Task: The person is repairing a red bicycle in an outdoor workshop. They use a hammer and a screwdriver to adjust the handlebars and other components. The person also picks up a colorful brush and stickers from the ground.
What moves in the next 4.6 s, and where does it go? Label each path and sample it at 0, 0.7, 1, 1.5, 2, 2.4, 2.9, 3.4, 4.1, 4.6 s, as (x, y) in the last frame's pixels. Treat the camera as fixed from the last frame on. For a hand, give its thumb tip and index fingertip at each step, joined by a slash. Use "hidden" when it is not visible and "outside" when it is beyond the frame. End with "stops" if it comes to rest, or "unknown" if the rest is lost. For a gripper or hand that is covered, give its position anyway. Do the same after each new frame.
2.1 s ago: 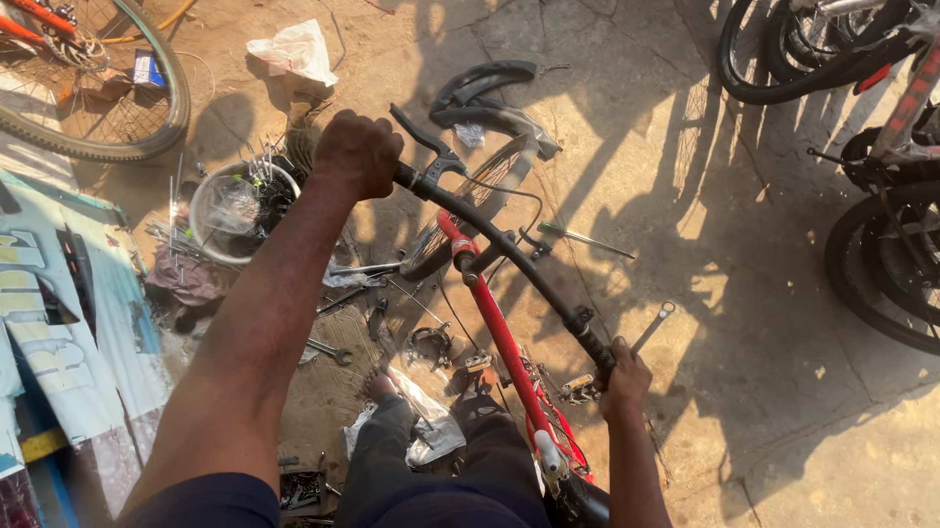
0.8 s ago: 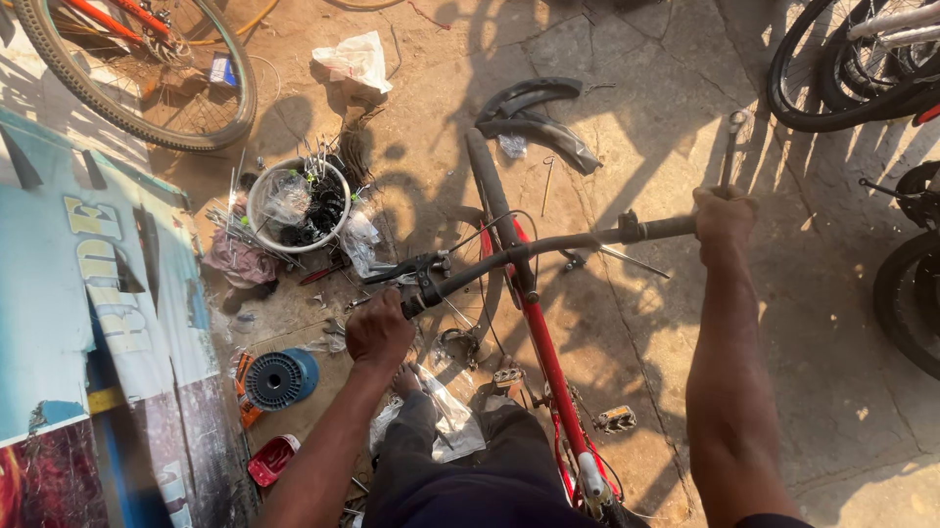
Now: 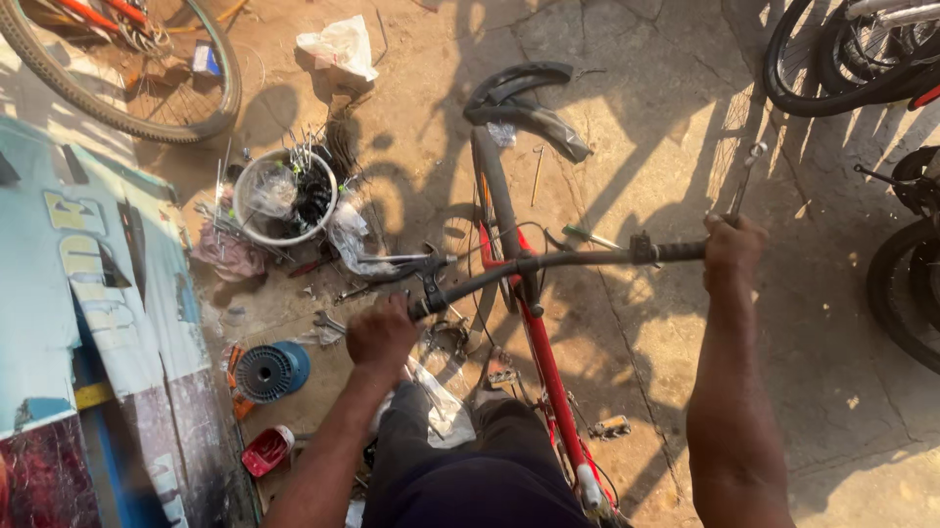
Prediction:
red bicycle: (540, 356) (532, 355) (520, 361) (557, 366) (529, 342) (505, 300) (532, 322) (528, 388) (538, 406) (537, 415)
metal ring wrench: (743, 188) (726, 286) (598, 88) (762, 170) (599, 193) (570, 198) (591, 220) (559, 283) (552, 326) (547, 355)
left hand: (422, 321)/(401, 310) (392, 213)/(390, 211) (409, 396)/(392, 383) (430, 354)/(408, 325) (396, 308)/(390, 290) (361, 310)/(377, 283) (346, 255)/(357, 238) (436, 192)/(445, 189) (538, 230)/(556, 238) (585, 284)/(604, 308)
right hand: (722, 212)/(719, 219) (694, 291)/(689, 292) (603, 114)/(602, 120) (738, 203)/(729, 210) (602, 210)/(593, 217) (574, 203)/(569, 202) (593, 219)/(594, 225) (565, 287)/(566, 285) (540, 350)/(548, 357) (541, 343)/(541, 345)

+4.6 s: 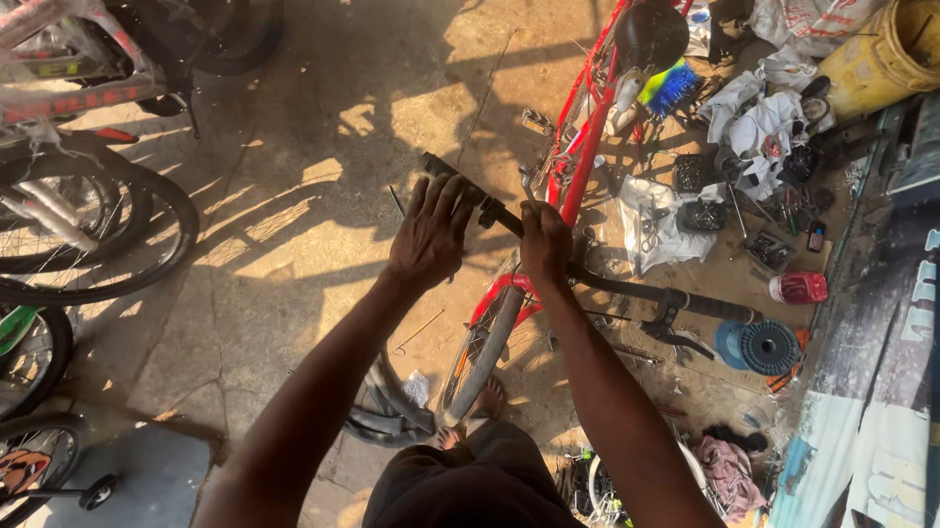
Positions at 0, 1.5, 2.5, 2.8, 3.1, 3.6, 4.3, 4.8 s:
red bicycle: (585, 154) (554, 148) (557, 173) (557, 177) (549, 169) (546, 164) (548, 183) (563, 141)
metal ring wrench: (530, 194) hidden (537, 236) (544, 239) (544, 233) (544, 315) (540, 335) (607, 300)
left hand: (458, 228)/(465, 196) (436, 217)/(435, 211) (450, 281)/(449, 277) (448, 260)/(455, 248) (462, 266)/(460, 250) (430, 262)/(447, 235) (514, 312)/(538, 313) (591, 284)/(598, 287)
right hand: (529, 208)/(526, 204) (539, 208)/(535, 209) (546, 235)/(536, 226) (544, 232)/(546, 230) (543, 232)/(547, 236) (561, 301)/(539, 273) (430, 318)/(422, 303) (479, 284)/(471, 263)

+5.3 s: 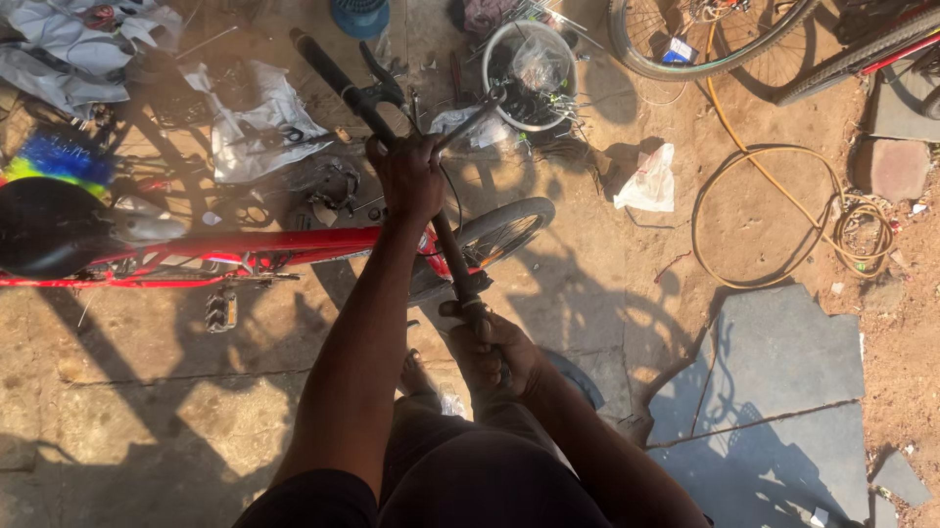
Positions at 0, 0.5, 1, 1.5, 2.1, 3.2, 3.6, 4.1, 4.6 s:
red bicycle: (272, 245) (278, 235) (271, 229) (271, 234) (274, 229) (258, 259) (268, 255) (281, 251) (281, 251)
metal ring wrench: (454, 133) (440, 123) (451, 138) (456, 146) (454, 131) (519, 301) (547, 376) (612, 383) (586, 390)
left hand: (435, 153)/(441, 138) (422, 138)/(429, 119) (433, 142)/(443, 124) (439, 140)/(449, 123) (441, 132)/(450, 119) (450, 371)/(453, 355) (528, 435)/(512, 416) (586, 459)/(580, 450) (589, 461)/(574, 455)
right hand: (483, 320)/(447, 310) (464, 332)/(477, 324) (459, 307)/(457, 309) (430, 319)/(423, 305) (438, 331)/(451, 322) (460, 395)/(462, 365) (537, 390)/(514, 391) (621, 328)/(604, 344) (577, 423)/(555, 415)

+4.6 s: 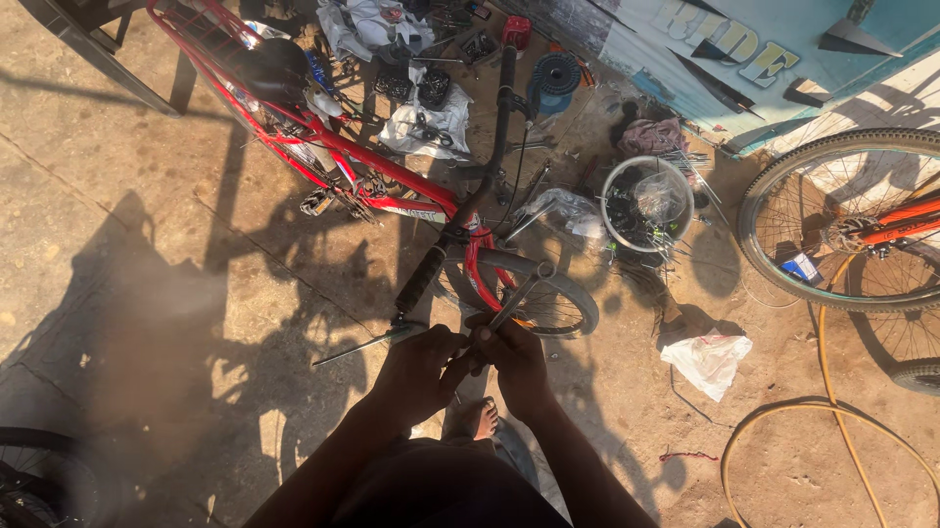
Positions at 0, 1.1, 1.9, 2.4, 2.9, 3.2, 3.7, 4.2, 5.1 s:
metal ring wrench: (507, 311) (179, 220) (182, 71) outside outside (130, 21) (168, 30) (193, 36) (225, 44)
sheet of blue stickers: hidden hidden outside outside outside outside outside outside (263, 44)
left hand: (475, 362)/(467, 354) (169, 242)/(186, 233) (157, 102)/(176, 106) outside outside (120, 28)/(127, 34) (159, 30)/(164, 36) (173, 45)/(181, 38) (220, 53)/(225, 58)
right hand: (485, 331)/(472, 323) (185, 224)/(191, 215) (144, 71)/(146, 58) (190, 61)/(200, 55) (175, 38)/(188, 38) (177, 41)/(192, 43) (160, 19)/(172, 20) outside (280, 79)/(299, 82)

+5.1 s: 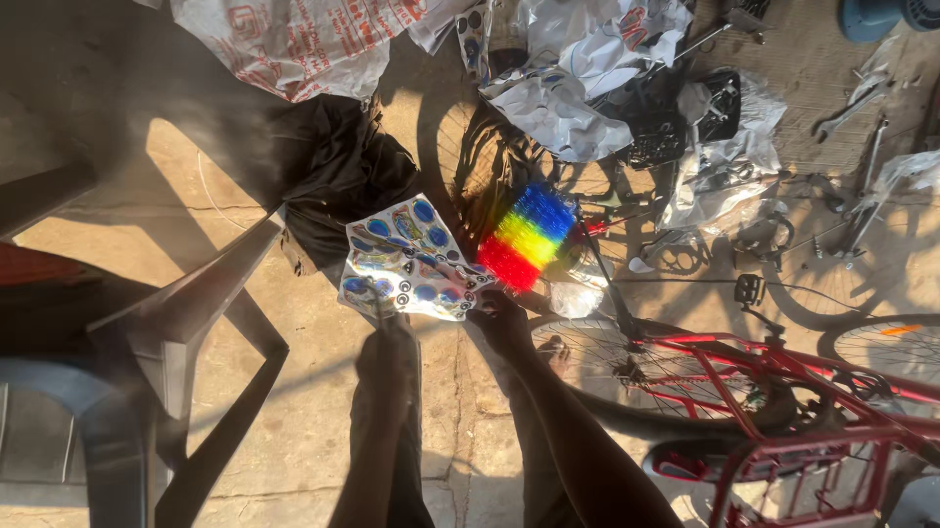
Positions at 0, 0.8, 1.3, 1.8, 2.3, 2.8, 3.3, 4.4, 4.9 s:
metal ring wrench: (379, 311) (445, 259) (452, 254) (461, 249) (475, 244) (497, 252) (504, 254) (491, 274) (494, 271)
sheet of blue stickers: (411, 264) (472, 204) stops
dark brown cloth: (338, 169) (413, 141) (396, 112) (428, 129) stops
rainbow-colored brush: (526, 238) (526, 238) (526, 238) (526, 238) (445, 105) (469, 56) stops
used sticker sheet with oval cutouts: (555, 114) (555, 114) (555, 114) (555, 114) (555, 114) (499, 82) (362, 185) (425, 123) (425, 123)
white backing sheet: (602, 37) (602, 37) (602, 37) (602, 37) (602, 37) (602, 37) (602, 37) (461, 45) (501, 33)
left hand: (388, 335)/(392, 333) (460, 270)/(467, 270) (462, 265)/(469, 270) (471, 254)/(479, 263) (493, 252)/(498, 257) (516, 261)/(521, 262) (525, 262)/(529, 261) (509, 282)/(511, 279) (507, 281)/(509, 279)
right hand: (469, 311)/(483, 290) (504, 126)/(514, 119) (374, 158)/(371, 148) (627, 222)/(619, 227) (473, 151)/(486, 127) (485, 133)/(489, 138) (535, 100)/(541, 93) (515, 55)/(516, 50) (554, 15)/(552, 14)

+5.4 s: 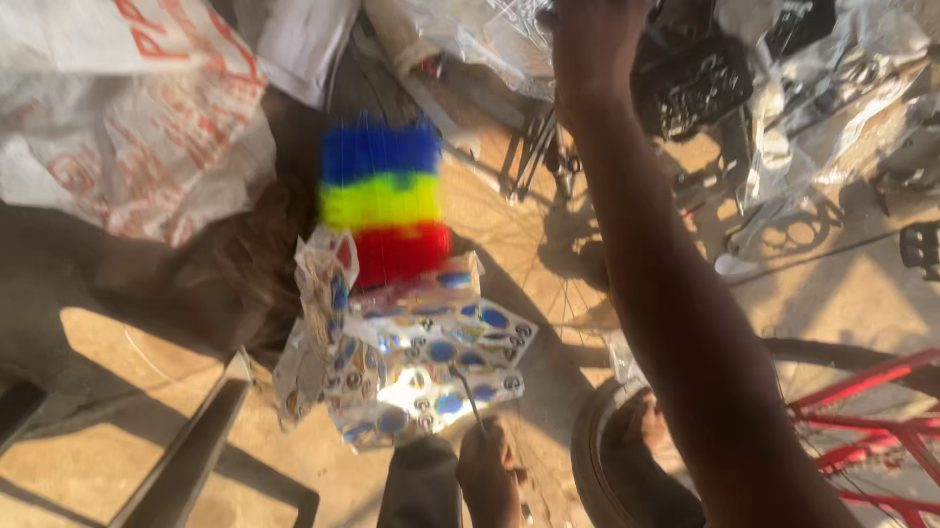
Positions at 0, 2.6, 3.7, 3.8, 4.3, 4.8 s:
metal ring wrench: (474, 406) (552, 382) (540, 412) (532, 420) (508, 443) outside
red-handled screwdriver: hidden hidden (708, 178) (746, 172) (664, 349) outside
left hand: (496, 428)/(500, 418) (565, 413)/(561, 402) (559, 443)/(557, 435) (549, 440)/(550, 436) (520, 467)/(522, 467) outside
right hand: (579, 51)/(581, 53) (763, 18)/(771, 42) (697, 194)/(701, 202) (723, 181)/(725, 187) (663, 307)/(643, 321) outside

